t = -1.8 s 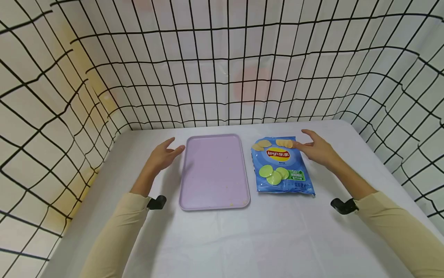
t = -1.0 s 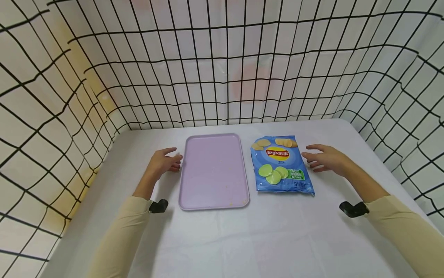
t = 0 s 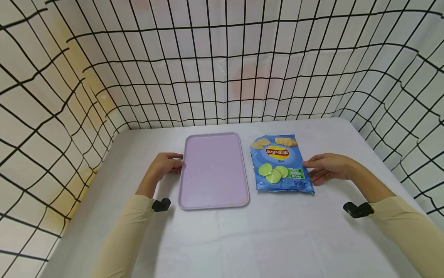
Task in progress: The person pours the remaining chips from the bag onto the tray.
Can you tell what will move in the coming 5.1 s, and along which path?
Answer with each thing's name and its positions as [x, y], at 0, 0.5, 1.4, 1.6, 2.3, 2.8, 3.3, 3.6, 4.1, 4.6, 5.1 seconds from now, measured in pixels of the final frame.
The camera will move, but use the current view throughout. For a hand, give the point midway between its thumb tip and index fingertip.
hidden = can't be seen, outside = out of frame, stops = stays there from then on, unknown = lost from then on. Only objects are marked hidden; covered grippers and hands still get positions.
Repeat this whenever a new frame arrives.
blue Lay's chip bag: [281, 164] [281, 164] [280, 164] [280, 162] [279, 163] [278, 162] [275, 161] [274, 161] [276, 158] [276, 156] [271, 140]
right hand: [306, 165] [304, 166] [302, 170] [302, 169] [303, 170] [302, 168] [300, 165] [303, 165] [304, 163] [304, 159] [301, 144]

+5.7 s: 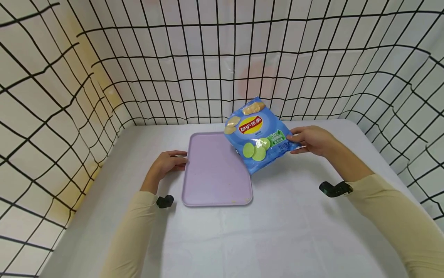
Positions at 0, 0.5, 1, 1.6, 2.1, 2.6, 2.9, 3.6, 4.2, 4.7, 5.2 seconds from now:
blue Lay's chip bag: [258, 135] [252, 135] [247, 138] [240, 139] [239, 139] [237, 138] [236, 137] [235, 139] [235, 138] [236, 132] [236, 133]
right hand: [289, 136] [281, 135] [277, 134] [269, 133] [266, 130] [264, 129] [263, 127] [262, 127] [260, 127] stops

